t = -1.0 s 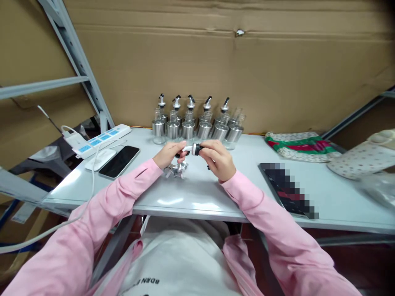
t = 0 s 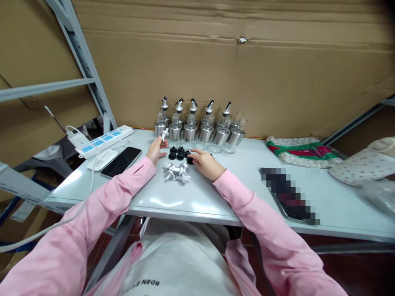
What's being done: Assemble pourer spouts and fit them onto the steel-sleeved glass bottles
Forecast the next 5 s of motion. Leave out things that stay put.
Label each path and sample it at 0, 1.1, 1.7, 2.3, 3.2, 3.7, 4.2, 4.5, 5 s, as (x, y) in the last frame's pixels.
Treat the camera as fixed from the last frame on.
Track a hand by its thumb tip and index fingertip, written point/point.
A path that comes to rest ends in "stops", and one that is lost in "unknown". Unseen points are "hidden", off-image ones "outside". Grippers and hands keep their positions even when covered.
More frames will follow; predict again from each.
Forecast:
silver spout cover: (165, 134) (169, 138) (186, 158) (177, 158) hidden hidden hidden hidden hidden
left hand: (162, 136)/(166, 142) (165, 138)/(169, 145) (181, 155)/(184, 154) (173, 153)/(177, 153) (183, 192)/(190, 160) (185, 184)/(190, 161) (187, 186)/(195, 168) (203, 228)/(223, 204) (203, 227)/(221, 203)
right hand: (195, 161)/(187, 157) (194, 162)/(188, 158) (193, 160)/(189, 161) (189, 166)/(185, 165) (186, 180)/(183, 167) (189, 179)/(185, 165) (195, 160)/(193, 154) (232, 112)/(231, 106) (220, 110)/(224, 110)

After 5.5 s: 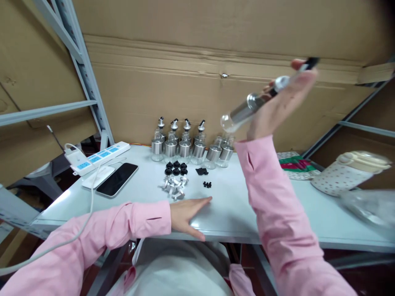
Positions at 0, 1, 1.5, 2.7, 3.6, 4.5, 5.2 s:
steel-sleeved glass bottle: (245, 110) (200, 199) (198, 205) (207, 200) (215, 148) (214, 145) (214, 145)
silver spout cover: (282, 83) (207, 177) hidden (241, 191) (221, 138) (197, 183) (197, 184)
black spout lever cap: (310, 64) (213, 167) hidden (238, 180) (220, 133) hidden (198, 195)
black spout stopper: (273, 91) hidden hidden hidden (221, 144) (203, 186) hidden
left hand: (204, 244)/(213, 198) (203, 228)/(210, 203) (202, 233)/(208, 214) (205, 227)/(212, 194) (203, 220)/(211, 201) (200, 189)/(199, 184) (198, 188)/(198, 192)
right hand: (297, 76)/(268, 69) (207, 181)/(201, 170) unknown

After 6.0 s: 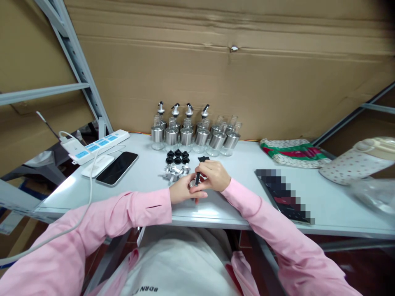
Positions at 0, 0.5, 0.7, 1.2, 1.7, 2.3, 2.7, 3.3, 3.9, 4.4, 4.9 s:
silver spout cover: (196, 184) (198, 197) (198, 194) (198, 193) (197, 193) (198, 193) (197, 193) (198, 192) (197, 190) stops
black spout lever cap: (197, 178) (201, 173) (205, 154) (214, 163) (212, 161) stops
small black spout tip: hidden (202, 188) (200, 184) (200, 182) (200, 183) (201, 183) (201, 183) (200, 182) (200, 179) stops
left hand: (210, 196)/(202, 184) (209, 208)/(202, 202) (210, 207)/(203, 200) (209, 206)/(204, 199) (210, 206)/(204, 199) (210, 206)/(204, 199) (211, 207)/(204, 199) (209, 206)/(204, 199) (210, 204)/(203, 197) (212, 201)/(204, 198) (212, 201)/(203, 199)
right hand: (191, 193)/(197, 176) (202, 166)/(202, 174) (206, 151)/(208, 157) (221, 156)/(218, 157) (220, 161)/(212, 161) (217, 159)/(209, 159) (209, 163)/(205, 161) (207, 164)/(205, 162) (203, 158)/(202, 159) (199, 180)/(197, 180) (196, 179)/(205, 184)

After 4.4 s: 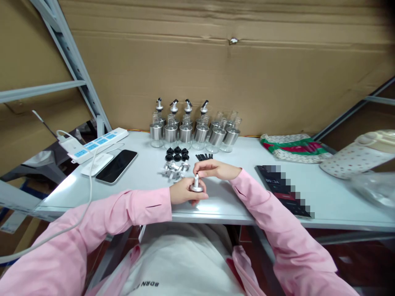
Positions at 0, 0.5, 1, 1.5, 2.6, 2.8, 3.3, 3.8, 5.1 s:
silver spout cover: (196, 185) (197, 186) (196, 184) (195, 180) (196, 181) (196, 181) (196, 180) (196, 176) (189, 161)
small black spout tip: (197, 173) (197, 175) (196, 173) (203, 163) (210, 166) stops
left hand: (211, 197)/(204, 195) (211, 198)/(203, 196) (210, 195)/(201, 193) (209, 188)/(200, 187) (209, 191)/(202, 190) (210, 192)/(202, 190) (208, 192)/(202, 183) (197, 183)/(197, 172) (186, 160)/(182, 165)
right hand: (198, 176)/(196, 177) (196, 176)/(205, 180) (193, 172)/(204, 179) (202, 158)/(203, 164) (216, 165)/(209, 167) (218, 167)/(208, 168) (217, 160)/(204, 161) (203, 173)/(201, 176) (191, 166)/(190, 167)

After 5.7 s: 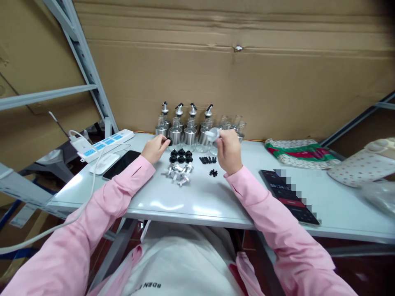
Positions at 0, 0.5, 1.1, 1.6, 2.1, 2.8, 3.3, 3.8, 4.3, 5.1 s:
silver spout cover: (212, 135) (200, 147) (187, 162) hidden hidden hidden hidden hidden hidden hidden
black spout stopper: (168, 141) (168, 154) stops
steel-sleeved glass bottle: (207, 127) (207, 127) (207, 127) (207, 127) (207, 127) (207, 127) (207, 130) (213, 94) (218, 187) (206, 193)
silver and black pourer spout: (209, 112) (209, 112) (209, 112) (209, 112) (209, 112) (209, 112) (209, 111) (232, 66) (228, 139) (212, 154)
left hand: (168, 141)/(166, 144) (165, 154)/(171, 153) (181, 182)/(188, 156) (181, 189)/(190, 159) (181, 192)/(190, 162) (219, 244)/(235, 213) (218, 236)/(230, 210) (218, 222)/(226, 212) (211, 228)/(223, 200) (212, 225)/(219, 206)
right hand: (218, 141)/(211, 137) (206, 150)/(201, 147) (187, 163)/(186, 161) (188, 168)/(185, 164) (185, 193)/(181, 168) (212, 120)/(214, 108) (204, 116)/(207, 114) (226, 71)/(229, 62) (230, 147)/(220, 135) (212, 161)/(203, 155)

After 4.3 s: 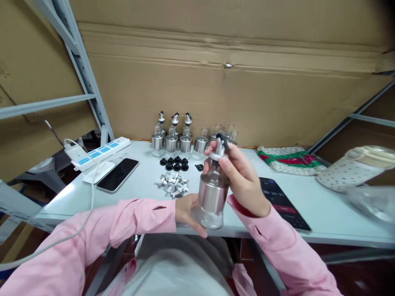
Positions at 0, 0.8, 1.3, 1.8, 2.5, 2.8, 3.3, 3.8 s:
steel-sleeved glass bottle: (212, 195) (201, 201) (202, 198) (205, 198) (203, 144) (200, 143) (200, 140) (200, 140)
silver and black pourer spout: (218, 150) (205, 163) (226, 164) (218, 166) (214, 117) (207, 125) (200, 147) (195, 176)
left hand: (207, 237)/(219, 208) (208, 234)/(214, 213) (208, 234)/(213, 215) (208, 227)/(214, 204) (207, 215)/(212, 196) (208, 214)/(212, 197) (206, 199)/(208, 187) (205, 191)/(201, 199)
right hand: (222, 156)/(213, 145) (206, 169)/(198, 163) (226, 164)/(224, 161) (214, 170)/(214, 163) (207, 118)/(212, 117) (200, 125)/(207, 124) (197, 147)/(200, 146) (192, 184)/(196, 179)

